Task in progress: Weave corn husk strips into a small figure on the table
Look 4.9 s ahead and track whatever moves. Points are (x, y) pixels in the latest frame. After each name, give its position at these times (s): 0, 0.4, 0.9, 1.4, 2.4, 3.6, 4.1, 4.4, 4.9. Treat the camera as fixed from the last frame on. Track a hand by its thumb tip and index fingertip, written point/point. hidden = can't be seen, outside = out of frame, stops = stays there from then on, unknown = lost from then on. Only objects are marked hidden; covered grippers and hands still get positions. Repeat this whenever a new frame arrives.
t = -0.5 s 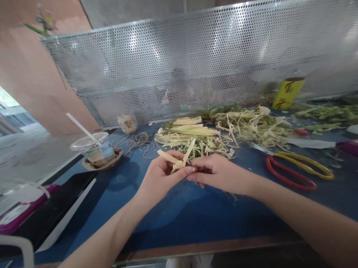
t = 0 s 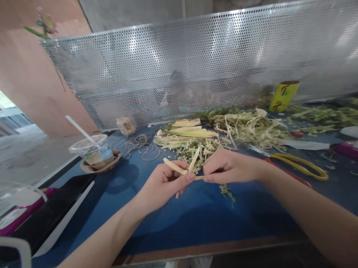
woven pale corn husk figure: (187, 173) (192, 167) (194, 165) (195, 160) (196, 169) (199, 162) (197, 168) (196, 163) (191, 170)
left hand: (196, 174)/(192, 179) (193, 175)/(192, 155) (191, 168)/(180, 159) (195, 175)/(186, 182) (188, 163)/(186, 171) (197, 171)/(187, 195) (196, 176)/(189, 201) (197, 172)/(197, 162) (195, 175)/(197, 166)
right hand: (205, 181)/(226, 179) (204, 179)/(196, 176) (188, 174)/(188, 170) (190, 157)/(193, 161) (186, 177)/(189, 174) (187, 162)/(197, 171) (193, 157)/(187, 166) (192, 157)/(182, 157) (193, 166)/(205, 176)

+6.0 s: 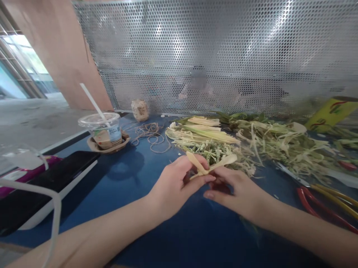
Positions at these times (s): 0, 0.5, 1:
woven pale corn husk figure: (204, 172) (209, 177) (210, 182)
left hand: (210, 175)/(206, 171) (219, 188)/(211, 175) (220, 189)/(215, 188)
right hand: (202, 194)/(206, 188) (209, 186)/(221, 202) (214, 194)/(234, 207)

